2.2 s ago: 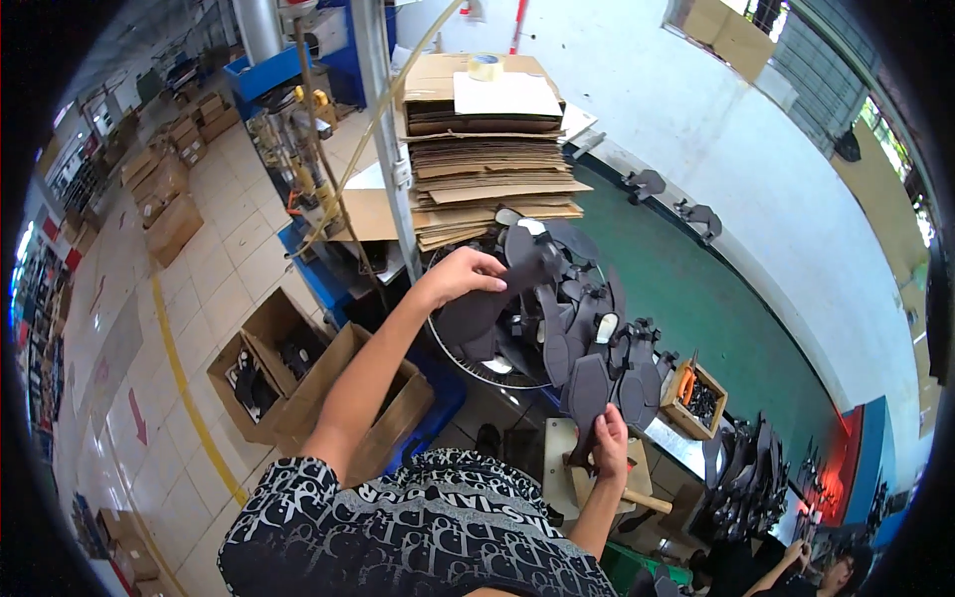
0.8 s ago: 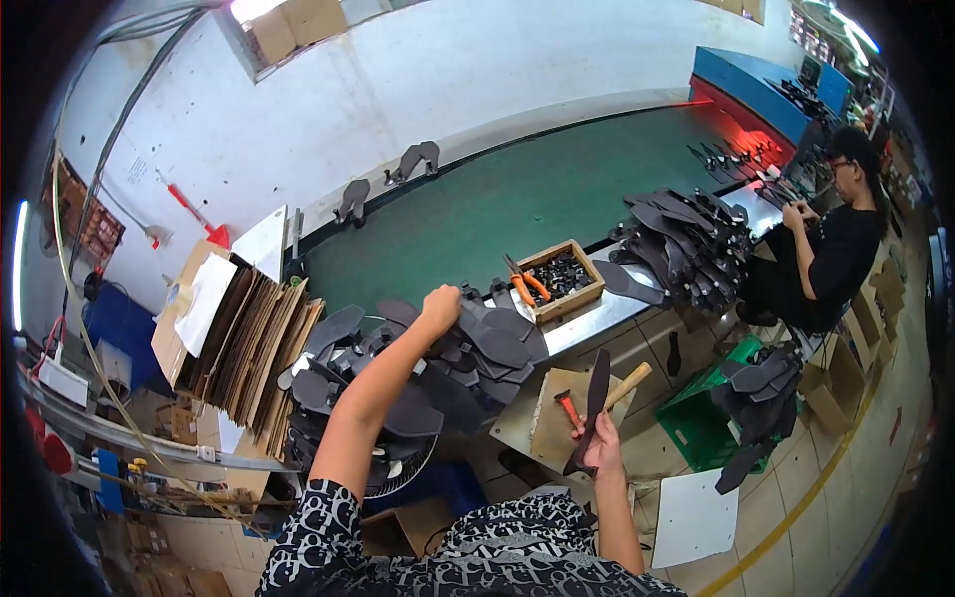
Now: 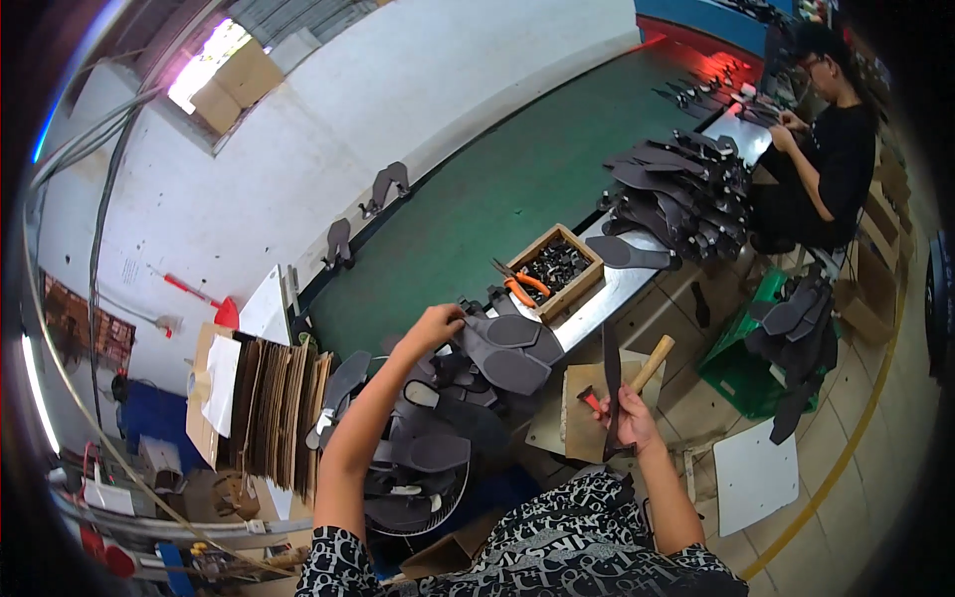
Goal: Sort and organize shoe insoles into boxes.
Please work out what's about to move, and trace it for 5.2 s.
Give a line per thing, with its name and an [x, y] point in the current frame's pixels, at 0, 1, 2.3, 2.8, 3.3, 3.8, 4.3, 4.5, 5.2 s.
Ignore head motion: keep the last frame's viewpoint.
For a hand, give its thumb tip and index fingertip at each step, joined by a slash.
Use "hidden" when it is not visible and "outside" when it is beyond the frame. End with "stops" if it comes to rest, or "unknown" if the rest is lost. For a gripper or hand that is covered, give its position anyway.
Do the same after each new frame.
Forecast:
pair of dark gray heeled soles: [612, 391] [608, 392] [617, 385] [609, 384] [393, 490] [501, 558] [471, 531] [482, 513] hidden
left hand: [463, 324]/[465, 314] [470, 354]/[481, 326] [421, 352]/[430, 340] [482, 311]/[486, 303] [384, 513]/[385, 495] [496, 571]/[499, 564] [470, 537]/[476, 534] [486, 526]/[492, 523] outside
right hand: [623, 390]/[612, 382] [620, 392]/[605, 383] [624, 384]/[614, 379] [619, 387]/[609, 384] [424, 482]/[425, 482] [492, 543]/[498, 543] [461, 521]/[465, 520] [476, 509]/[476, 501] [505, 537]/[510, 527]

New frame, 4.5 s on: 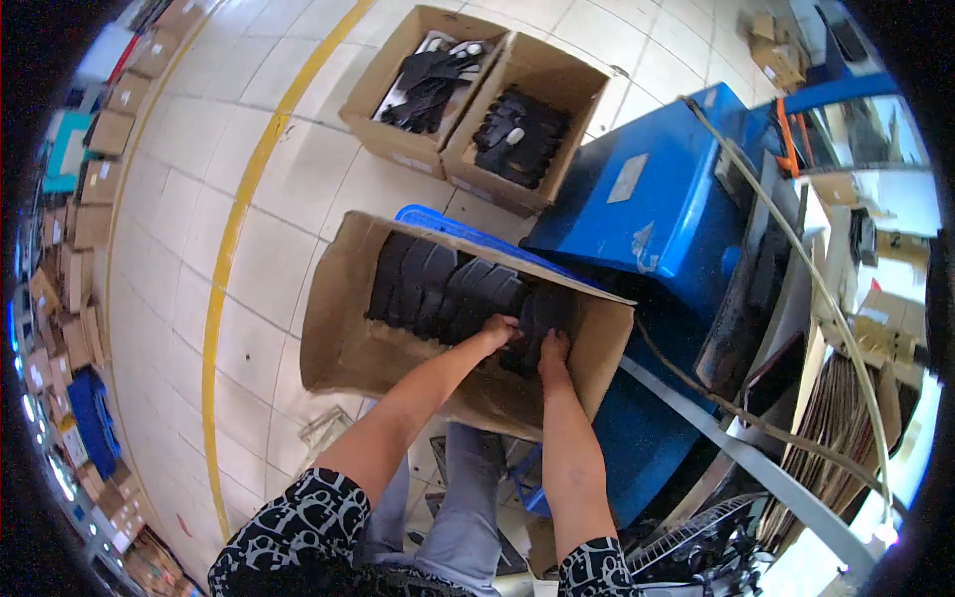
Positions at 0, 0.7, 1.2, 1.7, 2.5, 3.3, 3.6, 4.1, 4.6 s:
left hand: [524, 327]/[518, 325] [359, 370]/[366, 365] [529, 589]/[532, 572] outside/[553, 589] outside/[570, 572] outside outside/[580, 594] outside/[547, 577] outside
right hand: [551, 321]/[556, 321] [487, 580]/[491, 564] [582, 596]/outside outside outside outside outside outside outside

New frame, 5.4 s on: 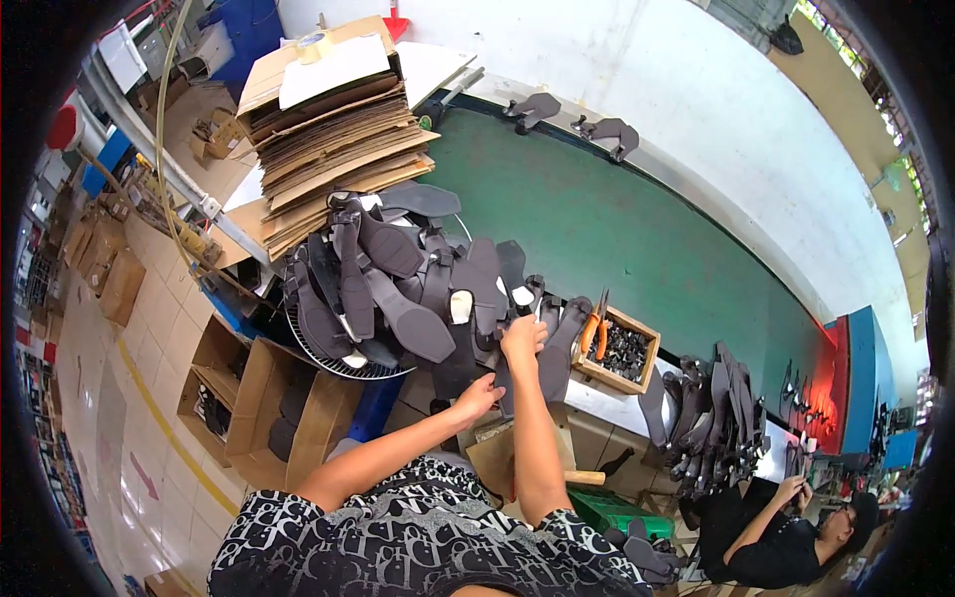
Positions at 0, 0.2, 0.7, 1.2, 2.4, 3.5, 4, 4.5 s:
pair of dark gray heeled soles: [509, 381] [511, 374] [526, 370] [467, 398] [298, 447] [245, 518] [275, 536] [308, 554]
left hand: [504, 387]/[503, 382] [507, 389]/[505, 382] [521, 388]/[527, 379] [442, 401]/[460, 391] [308, 454]/[330, 456] [242, 504]/[241, 501] [272, 532]/[274, 533] [321, 529]/[320, 529]
right hand: [501, 328]/[532, 323] [513, 329]/[539, 324] [553, 324]/[547, 332] [473, 407]/[480, 404] [292, 447]/[274, 435] [336, 129]/[333, 117] [312, 173]/[315, 163] [339, 139]/[338, 135]

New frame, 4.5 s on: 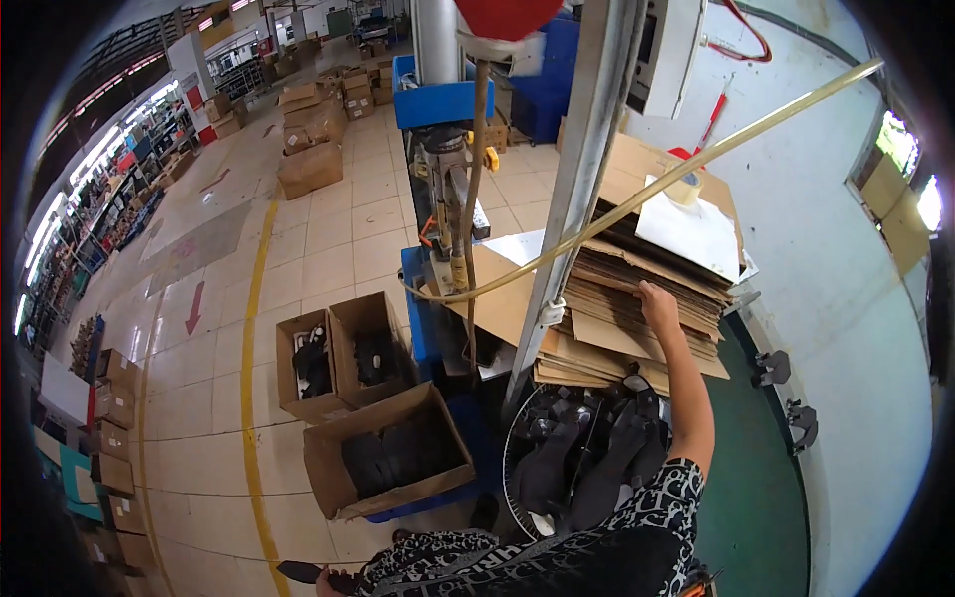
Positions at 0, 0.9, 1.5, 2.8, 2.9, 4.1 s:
pair of dark gray heeled soles: [313, 575] [258, 508] [264, 538] [370, 475] [380, 475] [359, 475]
brown cardboard sheet: [634, 287] [376, 451] [396, 460] stops
left hand: [346, 570]/[343, 566] [261, 507]/[265, 504] [271, 542]/[275, 537] [357, 478]/[366, 485] [369, 476]/[378, 483] [355, 484]/[352, 473]
right hand: [643, 296]/[645, 292] [382, 520]/[370, 504] [403, 503]/[400, 489] [381, 468]/[379, 478] [386, 468]/[390, 473] [351, 476]/[356, 477]

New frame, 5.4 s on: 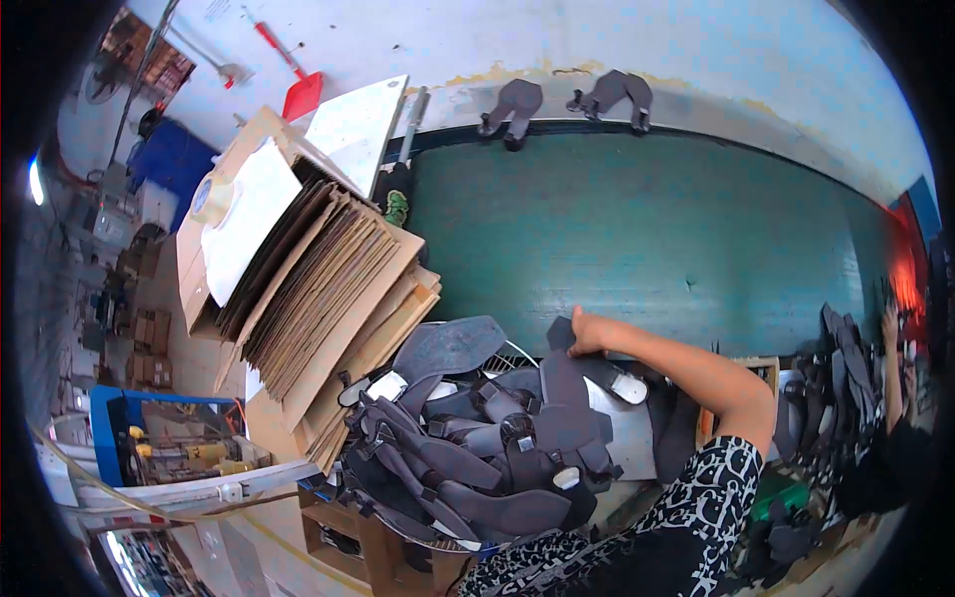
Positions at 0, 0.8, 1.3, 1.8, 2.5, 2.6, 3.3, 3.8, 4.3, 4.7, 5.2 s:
pair of dark soles with pale heel patch: hidden [448, 276] [605, 347] [404, 583] outside outside outside [398, 594] outside [652, 479] [635, 436]
left hand: [414, 583]/[422, 584] [396, 584]/[402, 584] [440, 575]/[444, 572] outside/[412, 571] outside outside outside outside/[425, 578] outside/[594, 577] [649, 499]/[639, 473] [542, 549]/[542, 531]
right hand: [559, 353]/[575, 330] [458, 257]/[450, 254] [612, 362]/[618, 344] [457, 589]/[457, 566] outside outside outside outside/[424, 587] [612, 592]/[599, 591] [647, 466]/[652, 444] [603, 441]/[623, 417]

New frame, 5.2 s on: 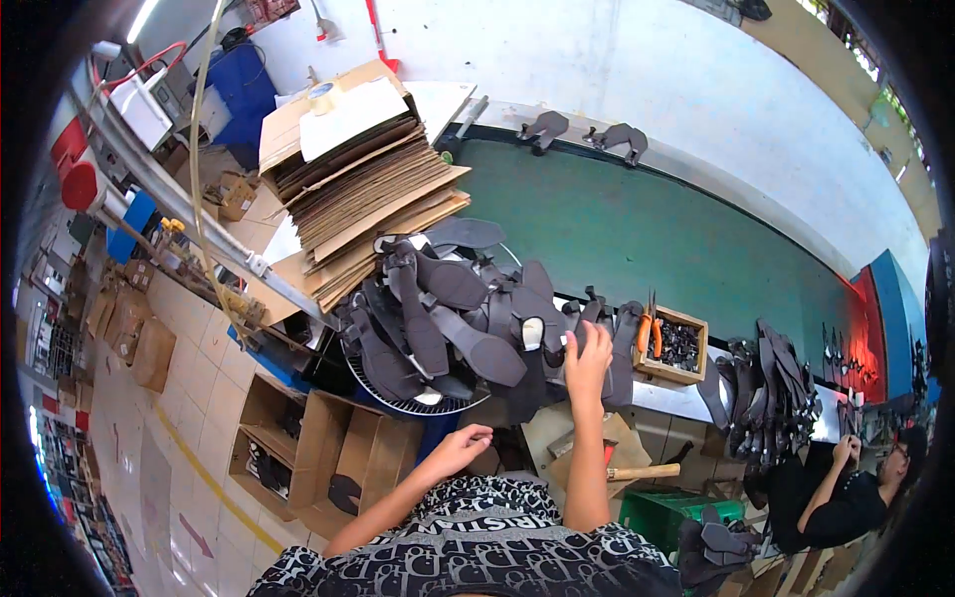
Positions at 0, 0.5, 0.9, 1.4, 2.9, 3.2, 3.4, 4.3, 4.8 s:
dark gray heeled sole: hidden [588, 410] [592, 397] [571, 377] [534, 340] [545, 379] [561, 381] hidden hidden
dark gray heeled sole: hidden hidden hidden hidden [577, 350] [578, 383] [594, 383] hidden hidden
left hand: [490, 441]/[493, 429] [529, 411]/[543, 418] [568, 447]/[577, 434] [518, 397]/[524, 382] [540, 368]/[541, 352] [546, 406]/[546, 395] [556, 414]/[542, 388] [459, 453]/[456, 443] [437, 401]/[434, 395]
right hand: [566, 336]/[584, 323] [616, 399]/[621, 396] [626, 391]/[613, 379] [608, 398]/[595, 371] [581, 376]/[576, 367] [585, 400]/[579, 391] [572, 404]/[571, 393] [547, 327]/[533, 306] [567, 313]/[573, 304]

